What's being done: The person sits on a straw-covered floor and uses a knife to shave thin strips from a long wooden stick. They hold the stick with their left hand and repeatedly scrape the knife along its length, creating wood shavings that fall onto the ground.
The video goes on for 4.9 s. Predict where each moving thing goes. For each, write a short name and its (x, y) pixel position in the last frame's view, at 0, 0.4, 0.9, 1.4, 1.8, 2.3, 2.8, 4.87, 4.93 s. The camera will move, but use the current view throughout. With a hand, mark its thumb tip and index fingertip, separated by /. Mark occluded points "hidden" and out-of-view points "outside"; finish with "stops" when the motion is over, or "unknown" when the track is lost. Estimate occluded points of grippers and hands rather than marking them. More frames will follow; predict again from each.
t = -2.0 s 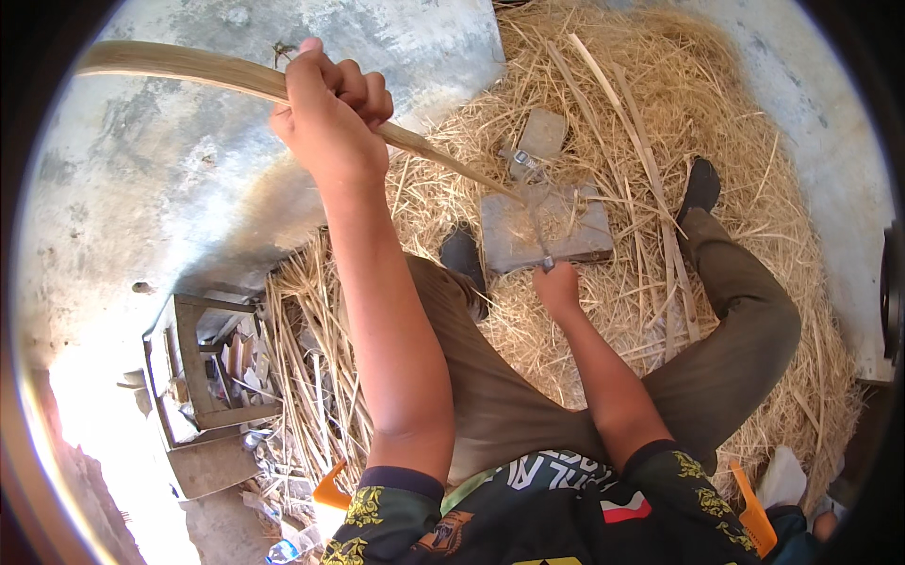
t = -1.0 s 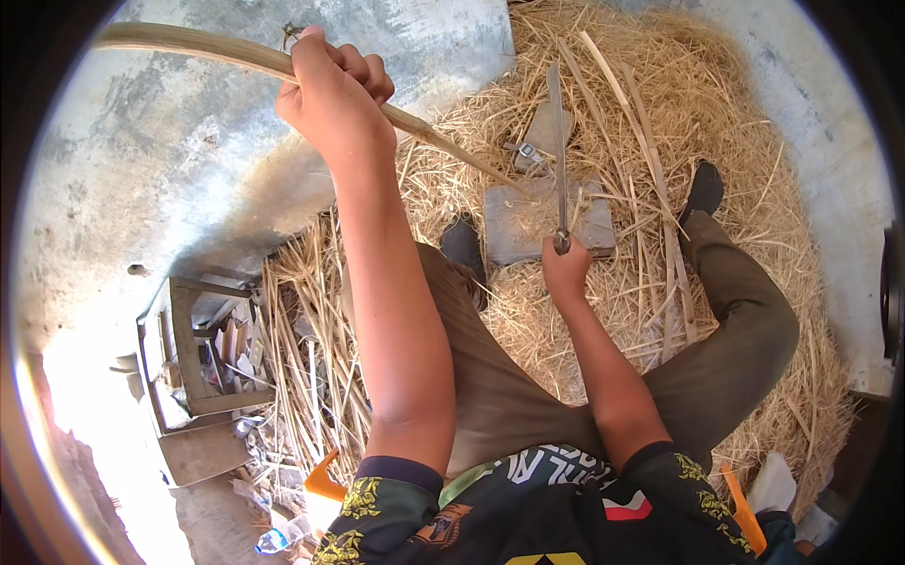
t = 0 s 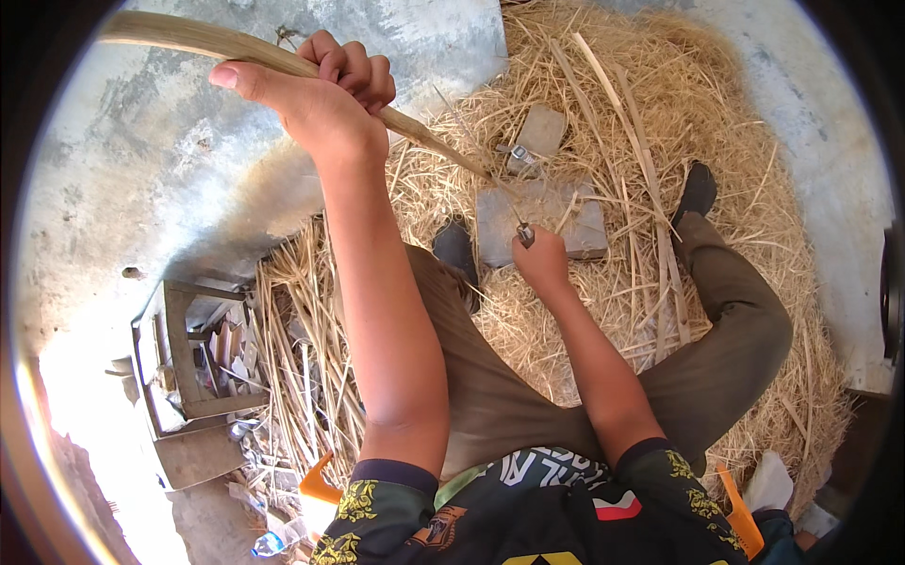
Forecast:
long bamboo stick: (300, 68) (302, 67) (288, 78) (285, 69) (306, 88) (355, 51) (365, 63) (309, 83) (306, 90)
long knife with wooden handle: (515, 212) (520, 216) (527, 226) (516, 221) (532, 231) (523, 214) (521, 220) (487, 208) (494, 217)
left hand: (205, 96)/(322, 88) (206, 94)/(324, 86) (204, 104)/(311, 96) (219, 89)/(319, 96) (220, 93)/(321, 96) (283, 31)/(376, 65) (281, 27)/(355, 68) (256, 77)/(336, 105) (253, 79)/(333, 106)
right hand: (520, 243)/(528, 245) (524, 256)/(531, 259) (527, 267)/(535, 272) (516, 251)/(524, 256) (529, 269)/(537, 273) (523, 256)/(530, 263) (521, 262)/(527, 266) (484, 226)/(491, 230) (494, 234)/(500, 237)

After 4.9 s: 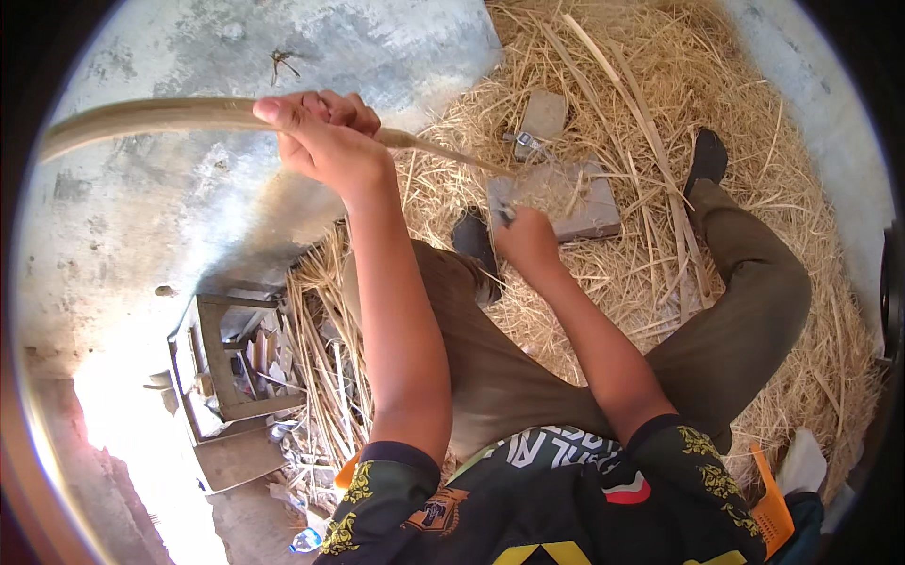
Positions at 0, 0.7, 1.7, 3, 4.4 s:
long bamboo stick: (290, 114) (260, 118) (280, 124) (282, 119) (304, 120)
long knife with wooden handle: (499, 203) (474, 173) (533, 213) (545, 211) (512, 196)
left hand: (241, 114)/(318, 123) (258, 113)/(322, 129) (233, 121)/(307, 134) (232, 117)/(305, 120) (217, 127)/(306, 119)
right hand: (500, 220)/(508, 222) (505, 223)/(515, 222) (538, 244)/(547, 246) (548, 251)/(556, 254) (522, 230)/(532, 232)

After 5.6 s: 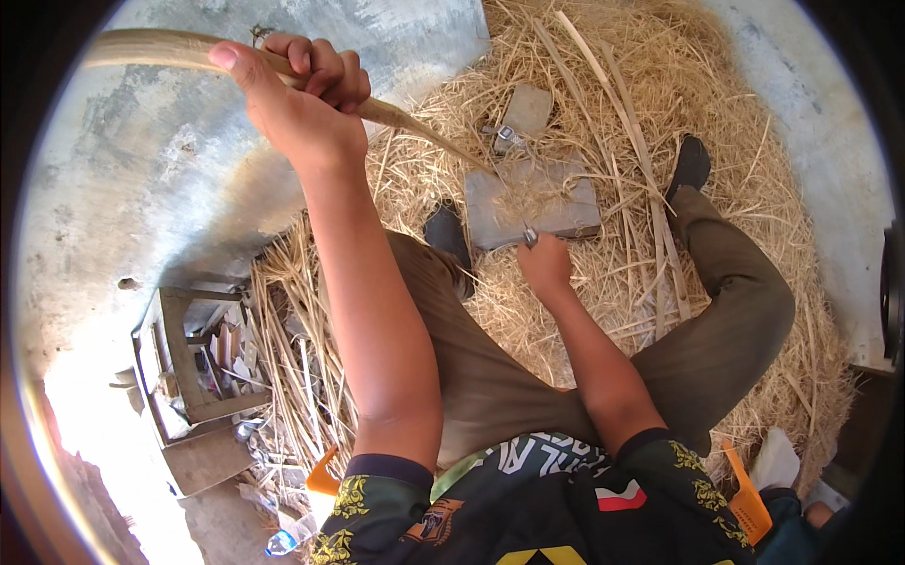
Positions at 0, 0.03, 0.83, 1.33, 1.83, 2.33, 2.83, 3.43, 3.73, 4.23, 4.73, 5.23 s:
long bamboo stick: (294, 72) (296, 72) (256, 111) (204, 164) (213, 175) (200, 181) (210, 154) (230, 122) (227, 128) stops
long knife with wooden handle: (520, 216) (517, 212) (525, 219) (542, 233) (594, 209) (621, 202) (589, 204) (552, 187) (544, 197) (533, 182) (539, 171) (547, 170)
left hand: (200, 65)/(302, 68) (201, 63)/(302, 66) (159, 121)/(246, 102) (112, 196)/(196, 150) (133, 244)/(183, 184) (126, 239)/(184, 180) (141, 179)/(217, 138) (162, 134)/(250, 108) (156, 142)/(243, 116) (149, 151)/(234, 119) stops
right hand: (524, 246)/(531, 248) (521, 242)/(529, 244) (532, 267)/(537, 274) (561, 277)/(570, 276) (598, 258)/(607, 261) (617, 247)/(622, 256) (581, 243)/(586, 255) (559, 217)/(575, 223) (552, 227)/(568, 233) (539, 206)/(558, 209) (540, 190)/(559, 194) (546, 188)/(563, 199)

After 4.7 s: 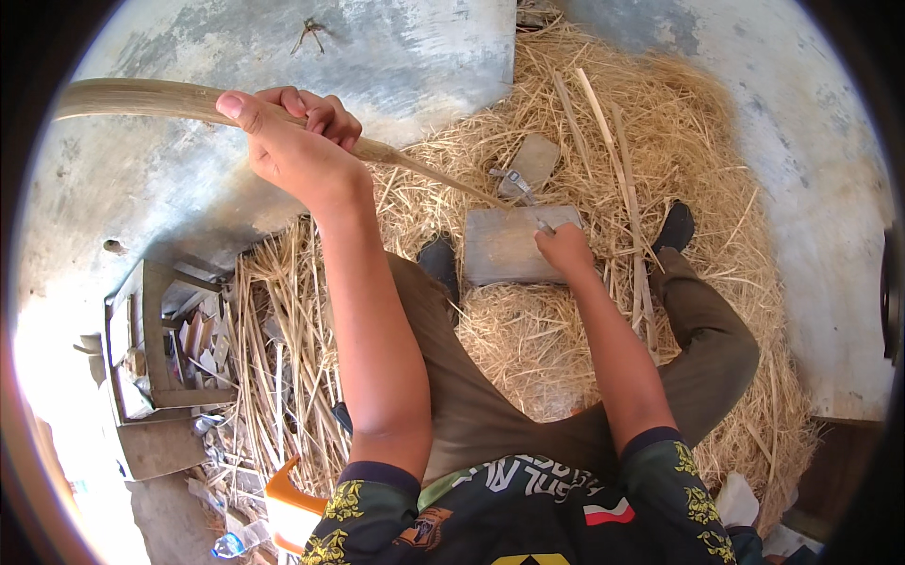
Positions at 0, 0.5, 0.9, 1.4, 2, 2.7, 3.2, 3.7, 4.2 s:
long bamboo stick: (290, 120) (291, 119) (291, 114) (287, 119) (274, 123) (267, 133) (258, 141) (263, 140) (254, 144)
long knife with wooden handle: (539, 219) (547, 219) (547, 228) (543, 235) (534, 230) (510, 226) (506, 230) (492, 229) (489, 224)
left hand: (213, 109)/(300, 111) (215, 107)/(302, 109) (218, 104)/(306, 109) (212, 109)/(302, 111) (199, 117)/(290, 114) (180, 131)/(271, 121) (176, 139)/(262, 126) (176, 138)/(263, 125) (169, 146)/(254, 129)
right hand: (537, 237)/(553, 242) (543, 235)/(556, 248) (550, 248)/(559, 272) (545, 260)/(557, 273) (537, 251)/(551, 258) (512, 232)/(513, 249) (513, 229)/(506, 238) (499, 225)/(489, 233) (497, 218)/(486, 230)

